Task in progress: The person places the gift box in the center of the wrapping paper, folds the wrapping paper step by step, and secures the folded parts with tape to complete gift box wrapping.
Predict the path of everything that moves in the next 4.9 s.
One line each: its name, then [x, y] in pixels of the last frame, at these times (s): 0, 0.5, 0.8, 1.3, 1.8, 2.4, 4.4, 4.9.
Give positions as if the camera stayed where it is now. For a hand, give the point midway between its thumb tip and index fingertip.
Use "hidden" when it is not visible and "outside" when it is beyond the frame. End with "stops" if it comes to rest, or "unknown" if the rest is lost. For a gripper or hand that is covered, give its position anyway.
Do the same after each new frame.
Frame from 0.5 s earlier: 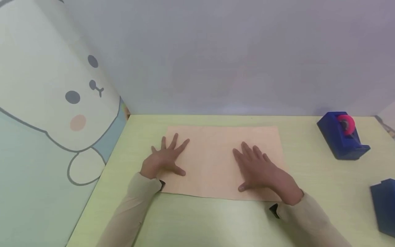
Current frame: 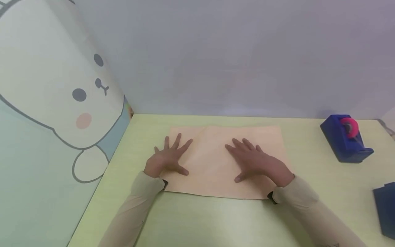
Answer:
left hand: [188, 157] [189, 157] [198, 162] [201, 168] stops

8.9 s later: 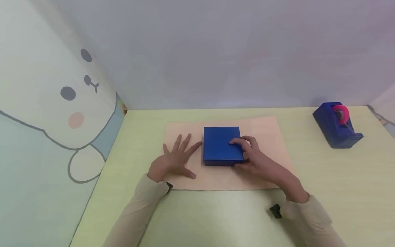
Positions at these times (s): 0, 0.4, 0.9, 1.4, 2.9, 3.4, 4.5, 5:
left hand: [197, 160] [198, 160] [198, 161] [201, 162] [210, 137] stops
right hand: [235, 156] [241, 154] [241, 156] [237, 157] [237, 156] [249, 149] [278, 139] [259, 136]

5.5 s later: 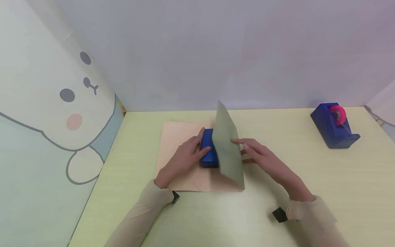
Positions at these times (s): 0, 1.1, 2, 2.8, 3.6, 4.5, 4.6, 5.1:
blue square gift box: [210, 148] [205, 137] [203, 138] [202, 138] [204, 147] stops
left hand: [207, 139] [215, 141] [213, 140] [212, 140] [160, 137] [163, 139] [164, 137] [176, 129]
right hand: [240, 144] [236, 135] [234, 135] [234, 141] [233, 138] stops

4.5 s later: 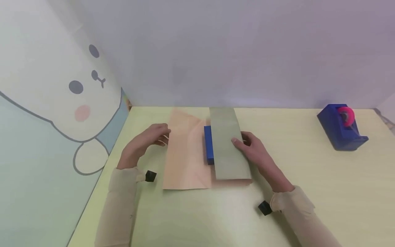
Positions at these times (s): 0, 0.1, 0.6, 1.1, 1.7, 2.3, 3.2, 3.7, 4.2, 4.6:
peach and pale green wrapping paper: [213, 149] [213, 148] [218, 148] [225, 147] stops
left hand: [168, 134] [170, 132] [182, 124] [201, 120] [222, 124] [225, 133] [213, 129] [202, 113] [202, 115] [201, 110]
right hand: [238, 136] [237, 136] [237, 136] [237, 136] [236, 136] [238, 135] [234, 138] [232, 142] stops

